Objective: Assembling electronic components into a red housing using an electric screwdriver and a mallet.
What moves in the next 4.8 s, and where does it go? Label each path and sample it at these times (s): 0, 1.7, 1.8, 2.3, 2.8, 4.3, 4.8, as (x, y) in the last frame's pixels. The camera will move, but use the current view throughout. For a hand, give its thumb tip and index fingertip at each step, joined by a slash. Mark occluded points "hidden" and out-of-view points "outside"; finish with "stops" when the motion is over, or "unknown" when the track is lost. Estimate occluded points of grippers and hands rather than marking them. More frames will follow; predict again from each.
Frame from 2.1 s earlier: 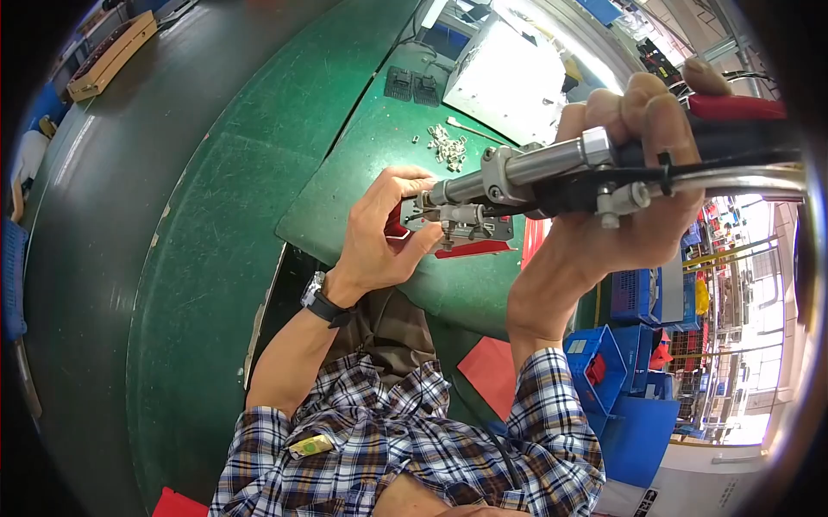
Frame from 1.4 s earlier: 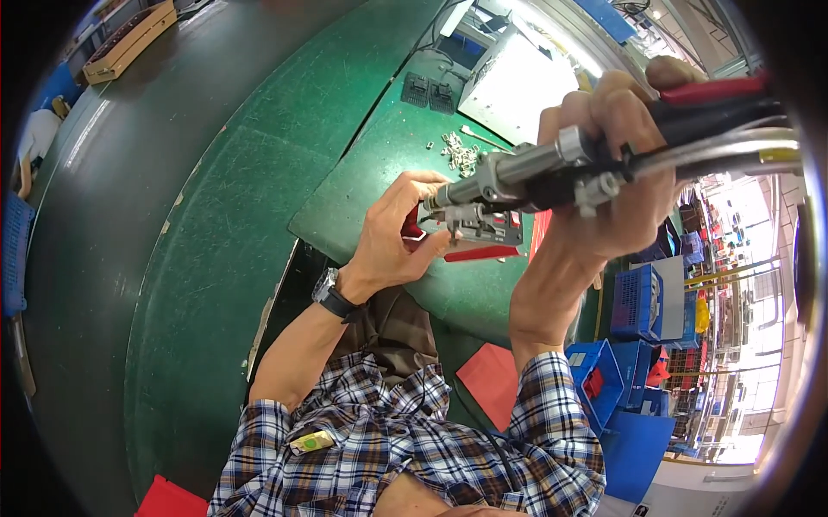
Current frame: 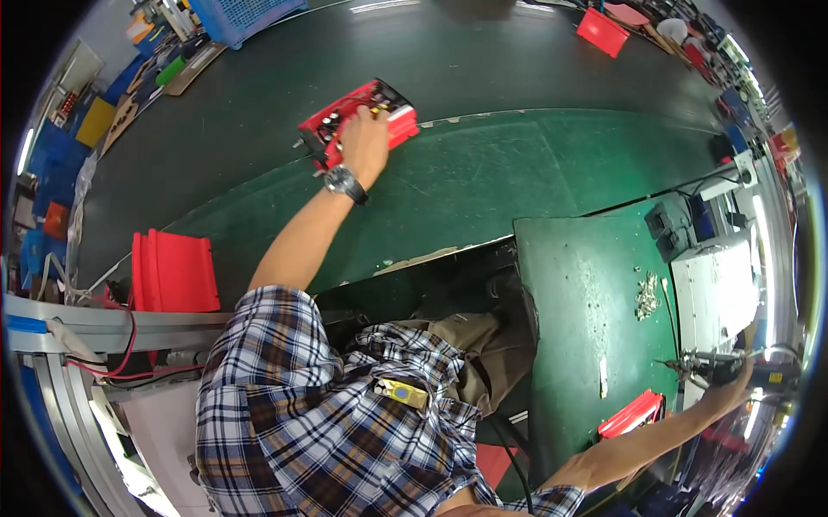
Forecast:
electric screwdriver: (740, 372) (788, 341) stops
red inverter housing with circuit board: (358, 125) (184, 169) stops
left hand: (379, 129)/(376, 120) (599, 404)/(609, 384) (586, 446)/(600, 424) (598, 414)/(618, 384) (524, 154)/(532, 132) (530, 132)/(519, 128) (523, 129)/(524, 126)
right hand: (741, 363)/(749, 356) (693, 348)/(707, 342) (625, 325)/(637, 314) (560, 310)/(563, 307) (554, 331)/(561, 323) (567, 335)/(572, 327) (564, 334)/(571, 327)

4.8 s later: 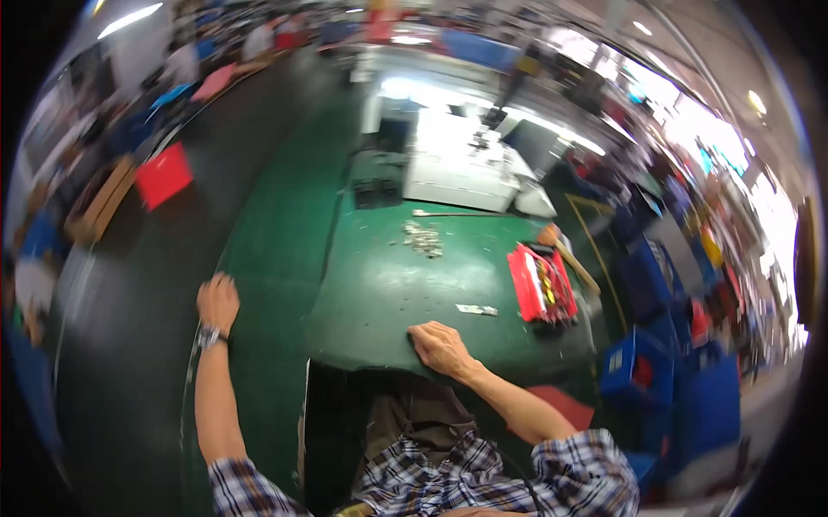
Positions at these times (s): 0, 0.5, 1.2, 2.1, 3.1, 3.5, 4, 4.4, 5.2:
red inverter housing with circuit board: (163, 176) (163, 176) (163, 176) (148, 199) (127, 250) (245, 299) (420, 324) stops
left hand: (229, 284)/(227, 280) (212, 265)/(203, 270) (218, 275)/(213, 275) (158, 224)/(148, 198) (118, 264)/(113, 248) (219, 319)/(216, 295) (385, 339)/(392, 325) (350, 282)/(348, 276) (340, 279)/(336, 277)
right hand: (420, 335)/(416, 327) (407, 339)/(408, 334) (307, 345)/(309, 320) (261, 338)/(252, 307) (234, 341)/(234, 312) (276, 401)/(278, 392) (529, 390)/(529, 391) (563, 507)/(565, 506) outside

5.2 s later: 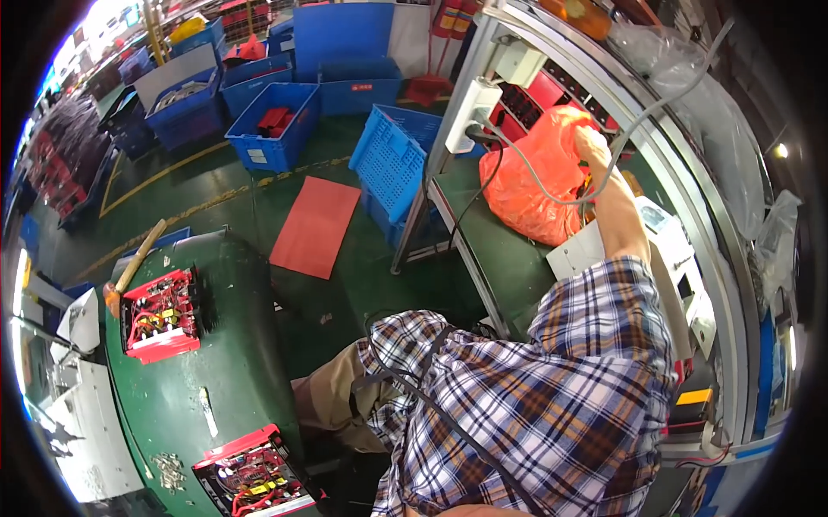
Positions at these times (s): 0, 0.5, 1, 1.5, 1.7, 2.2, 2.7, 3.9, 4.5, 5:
red ribbed cover plate: hidden hidden hidden hidden hidden hidden hidden (257, 415) (272, 408) (268, 393)
right hand: (555, 137)/(557, 139) (478, 151)/(481, 150) (458, 154)/(459, 150) (487, 193)/(488, 187) (473, 190)/(472, 183) (465, 217)/(463, 210) (475, 261)/(471, 252) (311, 383)/(306, 380) (315, 399)/(321, 387) (310, 382)/(304, 379)

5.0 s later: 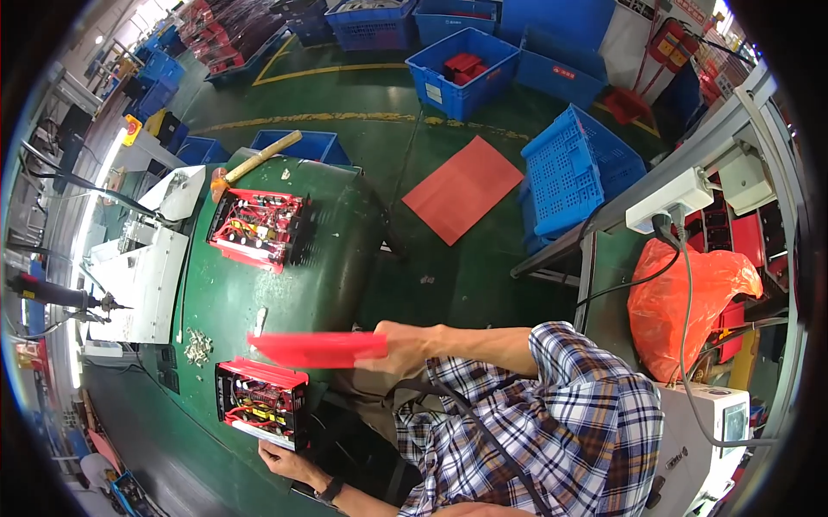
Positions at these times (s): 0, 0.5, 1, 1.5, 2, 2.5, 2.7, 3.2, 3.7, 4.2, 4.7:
red ribbed cover plate: (318, 349) (480, 79) (474, 80) (485, 73) (493, 75) (495, 83) (473, 94) (396, 382) (308, 392) (224, 398) (236, 391)
left hand: (258, 439)/(262, 435) (262, 440)/(265, 435) (249, 451)/(258, 453) (243, 436)/(249, 441) (248, 435)/(253, 439) (249, 436)/(253, 440) (248, 446)/(256, 442) (389, 427)/(327, 403) (306, 425)/(300, 413) (222, 427)/(213, 413) (230, 419)/(225, 422)
right hand: (361, 362)/(358, 354) (472, 92)/(474, 95) (456, 95)/(462, 101) (478, 89)/(482, 94) (485, 89)/(490, 93) (487, 95)/(491, 96) (481, 111)/(480, 100) (439, 348)/(427, 331) (313, 352)/(294, 338) (210, 375)/(206, 365) (224, 375)/(220, 366)

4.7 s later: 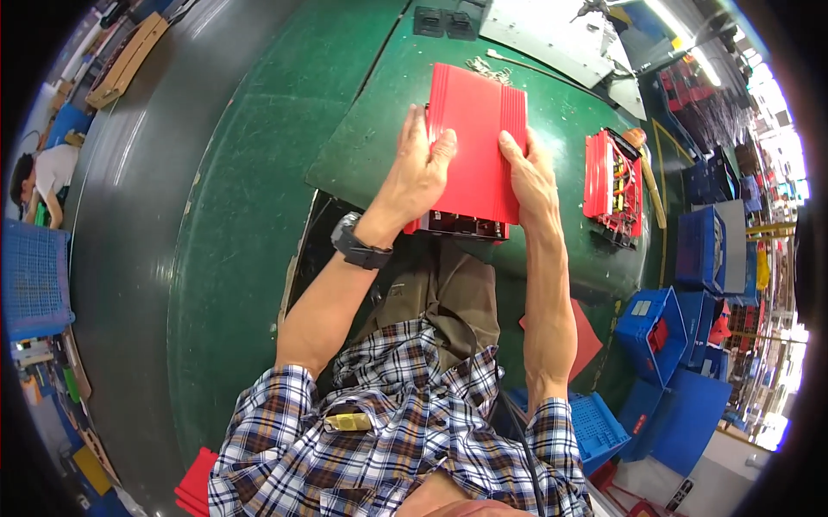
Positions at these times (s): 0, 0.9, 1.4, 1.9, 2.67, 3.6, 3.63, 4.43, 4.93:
red inverter housing with circuit board: (459, 224) (459, 224) (459, 224) (459, 224) (459, 224) (459, 224) (459, 224) (449, 228) (477, 195)
red ribbed cover plate: (476, 143) (462, 170) (455, 184) (453, 183) (460, 163) (460, 186) (466, 185) (454, 177) (488, 162)
left hand: (452, 135)/(417, 109) (434, 163)/(410, 133) (427, 172)/(427, 149) (426, 174)/(415, 143) (417, 245)/(451, 204) (426, 241)/(471, 204) (428, 239)/(474, 205) (423, 240)/(462, 208) (452, 211)/(460, 141)
right hand: (501, 134)/(496, 122) (486, 155)/(489, 153) (487, 172)/(488, 156) (486, 170)/(499, 152) (348, 161)/(355, 118) (433, 118)/(443, 75) (442, 120)/(453, 82) (485, 130)/(473, 134) (507, 102)/(520, 88)

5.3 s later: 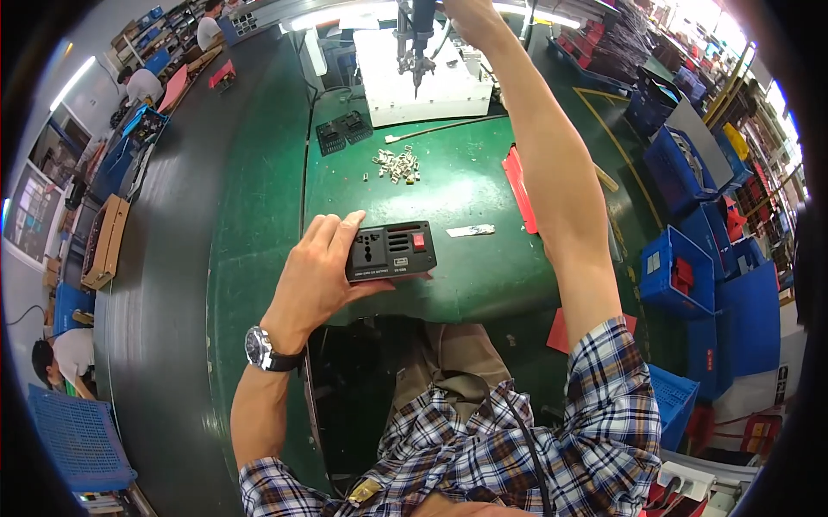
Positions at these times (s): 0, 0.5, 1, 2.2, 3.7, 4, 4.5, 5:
red inverter housing with circuit board: (388, 252) (390, 338) (374, 282) (364, 264) stops
red ribbed cover plate: (392, 297) (385, 340) (355, 268) (332, 258) (458, 290) (454, 293) (468, 291) (468, 291)
orange-headed mallet with wooden handle: (604, 178) (604, 178) (604, 178) (604, 178) (615, 149) (570, 266) (545, 288) (577, 284)
left hand: (382, 283)/(360, 214) (371, 386)/(380, 381) (366, 338)/(350, 295) (276, 244)/(305, 231) (477, 320)/(489, 295) (471, 321)/(480, 295) (479, 320)/(486, 295) (480, 317)/(486, 294)
right hand: outside (432, 313)/(441, 327) (377, 247)/(392, 258) (336, 218)/(351, 177) (621, 168)/(623, 169) (581, 288)/(582, 292) (558, 310)/(564, 314) (556, 307)/(564, 309)

